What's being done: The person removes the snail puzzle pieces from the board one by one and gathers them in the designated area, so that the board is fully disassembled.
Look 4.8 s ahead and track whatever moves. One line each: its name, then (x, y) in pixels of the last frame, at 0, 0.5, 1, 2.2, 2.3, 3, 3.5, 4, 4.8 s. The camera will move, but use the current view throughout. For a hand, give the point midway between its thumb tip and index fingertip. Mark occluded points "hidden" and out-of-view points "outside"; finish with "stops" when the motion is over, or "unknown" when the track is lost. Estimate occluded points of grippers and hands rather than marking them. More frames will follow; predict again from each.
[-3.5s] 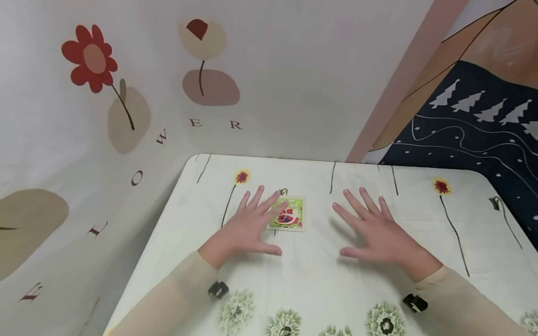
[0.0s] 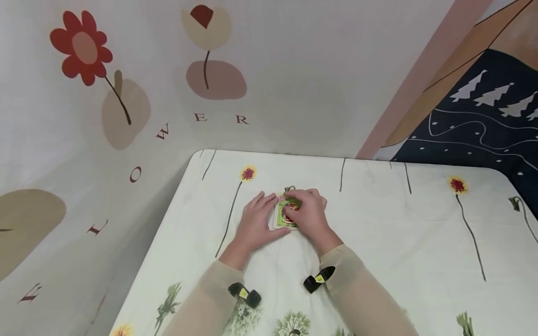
green corner puzzle piece with pink spot: (285, 199) (287, 200) (296, 199) (328, 203) stops
right hand: (276, 201) (278, 200) (291, 199) (324, 202) (323, 202) (323, 203) (323, 203) (323, 199) (315, 201)

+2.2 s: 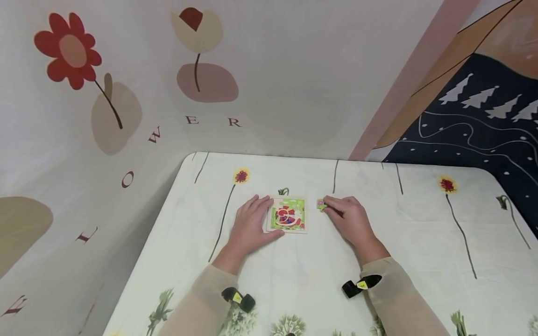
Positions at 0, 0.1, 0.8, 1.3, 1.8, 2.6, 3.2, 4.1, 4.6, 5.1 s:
right hand: (318, 204) (317, 204) (317, 205) (316, 205) (317, 201) (309, 203) (284, 207) stops

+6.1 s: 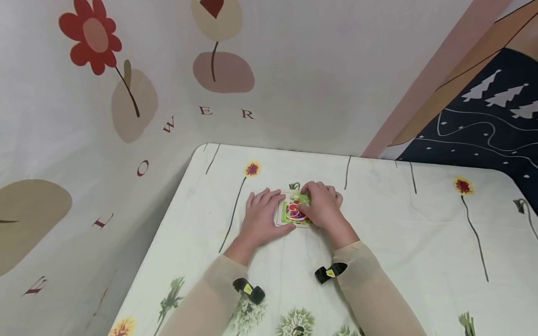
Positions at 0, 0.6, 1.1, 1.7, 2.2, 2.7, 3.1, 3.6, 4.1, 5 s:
green edge puzzle piece: (297, 197) (296, 198) (296, 200) (301, 200) (309, 200) (328, 203) (346, 202) stops
right hand: (292, 199) (289, 200) (288, 204) (290, 203) (303, 205) (325, 206) (344, 204) (345, 200) (344, 198) (325, 195)

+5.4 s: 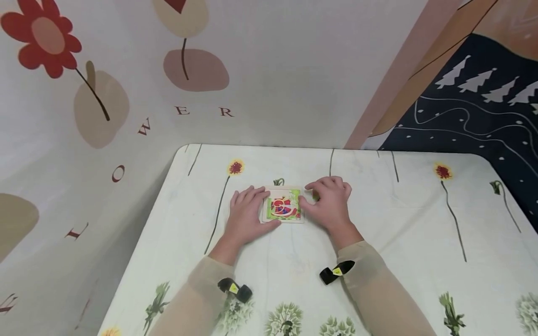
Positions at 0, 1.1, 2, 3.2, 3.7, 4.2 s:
light green corner puzzle piece: (295, 194) (295, 195) (293, 194) (323, 189) (350, 193) (349, 195)
right hand: (296, 193) (288, 196) (284, 195) (315, 190) (344, 195) (343, 196)

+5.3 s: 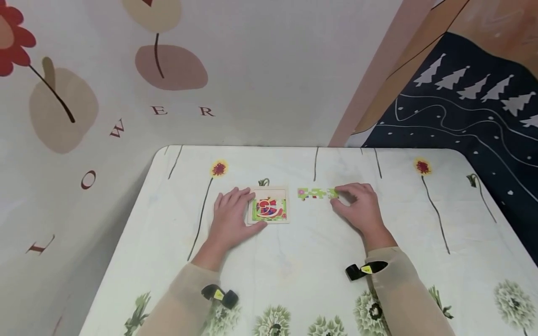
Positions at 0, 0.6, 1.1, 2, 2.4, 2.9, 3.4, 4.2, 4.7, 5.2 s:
green and red puzzle piece: (260, 204) (260, 204) (260, 204) (260, 206) (259, 205) (258, 205) (268, 202) (302, 201) stops
right hand: (327, 195) (304, 193) (263, 204) (250, 207) (250, 206) (250, 206) (262, 204) (296, 202) (299, 206) (300, 206)

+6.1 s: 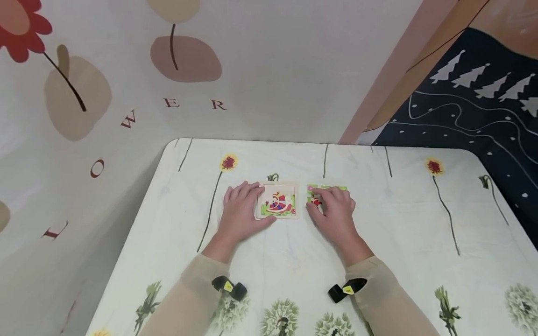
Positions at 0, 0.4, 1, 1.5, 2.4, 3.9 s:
right hand: (303, 197) (289, 198) (267, 198) (269, 200) (268, 200) (275, 199)

